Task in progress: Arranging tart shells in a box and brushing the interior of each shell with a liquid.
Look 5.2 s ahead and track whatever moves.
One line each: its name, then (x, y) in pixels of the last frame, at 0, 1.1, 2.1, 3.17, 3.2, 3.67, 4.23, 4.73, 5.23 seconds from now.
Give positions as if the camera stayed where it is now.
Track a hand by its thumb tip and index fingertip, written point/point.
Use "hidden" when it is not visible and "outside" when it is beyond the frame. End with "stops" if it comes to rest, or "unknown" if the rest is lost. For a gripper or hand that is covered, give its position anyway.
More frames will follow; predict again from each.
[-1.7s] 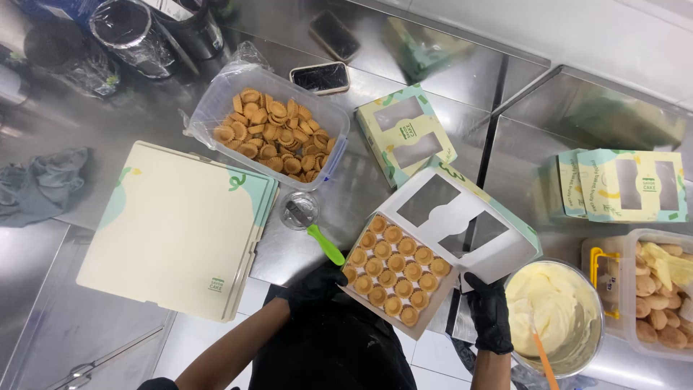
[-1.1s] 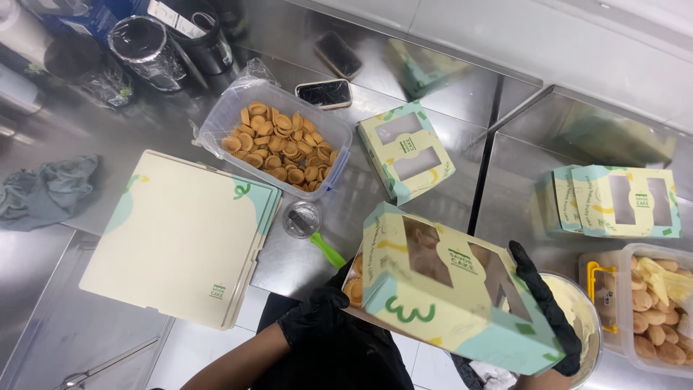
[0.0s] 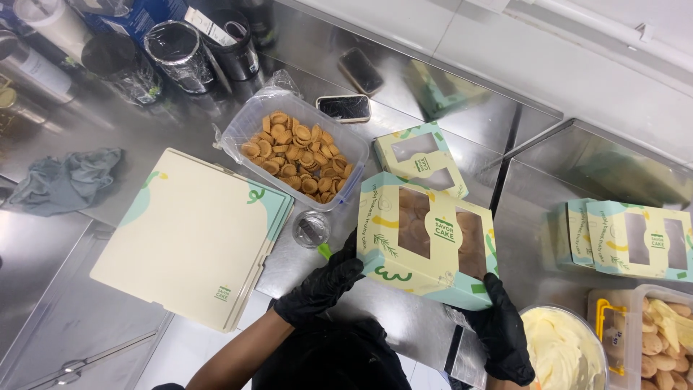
windowed cake box filled with tart shells: (428, 241) (489, 207) (550, 199) stops
windowed cake box with white interior: (420, 159) (420, 159) (430, 158) (430, 270) (430, 270) (443, 272) (481, 265) (449, 324) (455, 327)
left hand: (361, 266)/(365, 233) (361, 239)/(359, 206) (345, 248)/(356, 232) (420, 270)/(411, 230) (421, 271)/(412, 230) (422, 282)/(426, 240) (401, 265)/(404, 272) (374, 289)/(398, 260) (379, 303)/(411, 271)
right hand: (496, 280)/(475, 275) (510, 245)/(494, 240) (445, 205)/(431, 207) (424, 284)/(461, 245) (424, 285)/(460, 247) (467, 270)/(493, 246) (539, 302)/(599, 276) (548, 326)/(554, 298) unknown

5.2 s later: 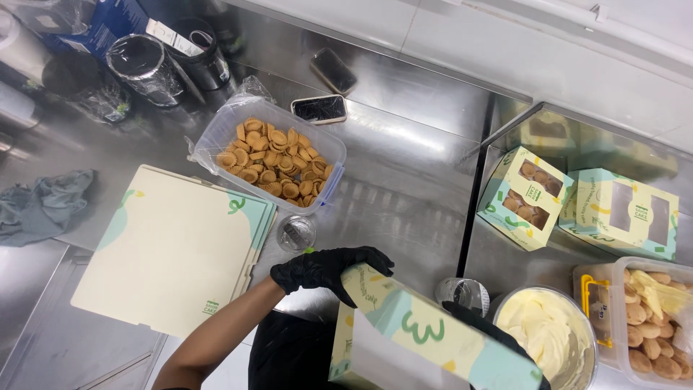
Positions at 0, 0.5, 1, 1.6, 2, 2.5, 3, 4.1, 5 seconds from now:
windowed cake box with white interior: (428, 336) (444, 308) (450, 283) (439, 264) (404, 222) (386, 235) stops
green-handled spatula: (307, 249) (307, 249) (307, 249) (307, 249) (307, 249) (307, 249) (282, 244) (285, 234) (289, 241)
left hand: (357, 313)/(388, 277) (358, 298)/(379, 247) (405, 262)/(397, 264) (387, 218)/(390, 216) (360, 190)/(358, 186) (332, 184)/(331, 182) (295, 136)/(288, 131) (284, 228)/(278, 230) (286, 227)/(278, 232)

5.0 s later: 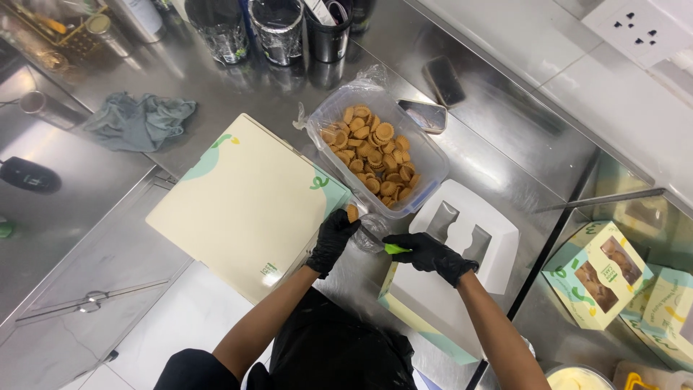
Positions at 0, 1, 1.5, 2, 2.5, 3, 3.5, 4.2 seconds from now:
green-handled spatula: (388, 246) (419, 292) (402, 296) (418, 292) (414, 294) (370, 268) (367, 255) (422, 281)
small golden tart shell: (352, 212) (354, 224) (374, 233) (372, 234) (409, 248) stops
left hand: (358, 222)/(349, 224) (347, 231)/(351, 225) (364, 244)/(368, 237) (361, 244)/(364, 237) (393, 259)/(396, 248) (401, 260)/(399, 259) (404, 270)/(406, 260) (384, 181)/(396, 177)
right hand: (393, 260)/(383, 239) (439, 303)/(430, 282) (407, 324)/(403, 291) (413, 317)/(410, 282) (393, 306)/(393, 282) (367, 313)/(368, 301) (370, 315)/(372, 300) (406, 284)/(394, 287)

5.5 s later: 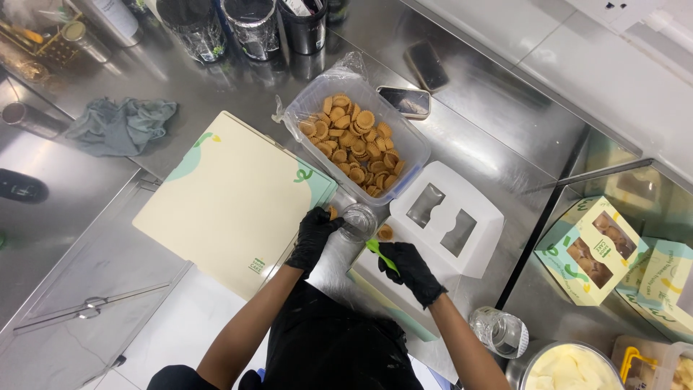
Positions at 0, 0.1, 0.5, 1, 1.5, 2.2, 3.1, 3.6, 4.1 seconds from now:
green-handled spatula: (372, 246) (374, 248) (393, 266) (392, 286) (405, 275) (397, 266) (395, 267) (387, 248) (383, 233)
small golden tart shell: (332, 212) (332, 213) (338, 207) (363, 225) (384, 242) (365, 270) (359, 276) stops
left hand: (342, 221)/(327, 225) (342, 220)/(328, 224) (341, 216)/(334, 218) (358, 233)/(360, 228) (372, 251)/(377, 243) (359, 275)/(356, 272) (380, 212)/(379, 209) (356, 155)/(355, 154) (358, 176)/(348, 167)
right hand: (381, 245)/(378, 260) (384, 249)/(374, 257) (406, 275)/(392, 273) (400, 306)/(401, 279) (410, 294)/(412, 270) (408, 276)/(399, 263) (408, 274)/(397, 265) (397, 262)/(394, 248) (391, 243)/(390, 234)

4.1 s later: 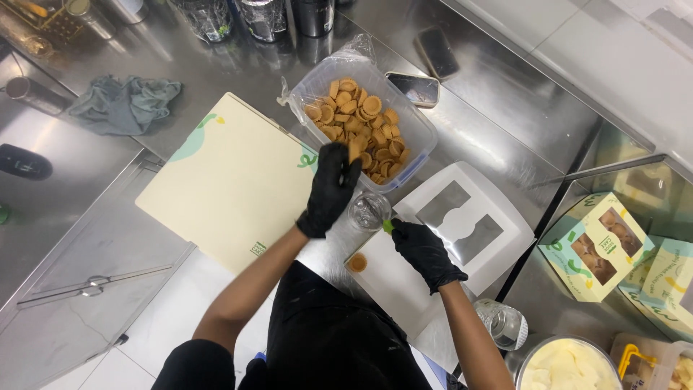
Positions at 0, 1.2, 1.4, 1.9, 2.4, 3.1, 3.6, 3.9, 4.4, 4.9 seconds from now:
green-handled spatula: (387, 224) (382, 235) (382, 240) (403, 258) (390, 275) (415, 266) (405, 266) (403, 268) (392, 254) (387, 229)
small golden tart shell: (354, 149) (347, 196) (350, 194) (347, 189) (359, 212) (377, 261) (371, 248) stops
left hand: (362, 166)/(352, 156) (353, 206)/(348, 198) (355, 205)/(350, 198) (348, 202)/(345, 196) (350, 218)/(356, 215) (374, 269)/(370, 268) (368, 265)/(366, 260) (371, 267)/(364, 261) (367, 134)/(363, 129) (377, 177)/(368, 163)
right hand: (394, 235)/(393, 226) (395, 242)/(388, 241) (394, 247)/(386, 243) (418, 270)/(409, 261) (397, 299)/(401, 273) (430, 291)/(428, 271) (420, 288)/(418, 269) (419, 286)/(413, 272) (401, 267)/(402, 253) (391, 239)/(395, 237)

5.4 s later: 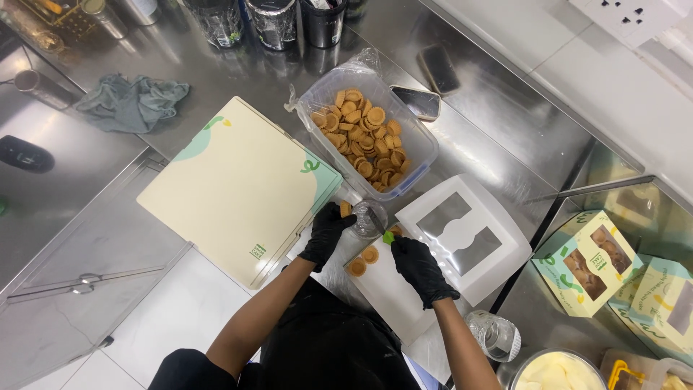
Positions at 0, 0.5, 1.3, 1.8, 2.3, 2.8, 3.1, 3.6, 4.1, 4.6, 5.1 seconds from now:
green-handled spatula: (387, 235) (390, 231) (387, 234) (387, 238) (388, 251) (402, 269) (404, 287) (398, 277) (410, 273) stops
small golden tart shell: (345, 208) (347, 208) (348, 206) (348, 206) (347, 203) (351, 204) (366, 220) (367, 224) (368, 239) (384, 245) (383, 247)
left hand: (355, 218)/(345, 218) (356, 219)/(351, 213) (358, 217)/(353, 212) (357, 218)/(353, 211) (356, 215)/(354, 207) (359, 214)/(352, 213) (361, 230)/(365, 222) (359, 234)/(363, 227) (358, 249)/(364, 241) (383, 259)/(380, 259) (382, 272)/(381, 258)
right hand: (392, 243)/(394, 251) (399, 238)/(397, 236) (398, 240)/(393, 232) (399, 242)/(398, 256) (401, 257)/(392, 262) (415, 282)/(405, 273) (409, 312)/(412, 288) (404, 301)/(406, 279) (417, 293)/(419, 272) (432, 287)/(425, 272) (427, 289)/(421, 276)

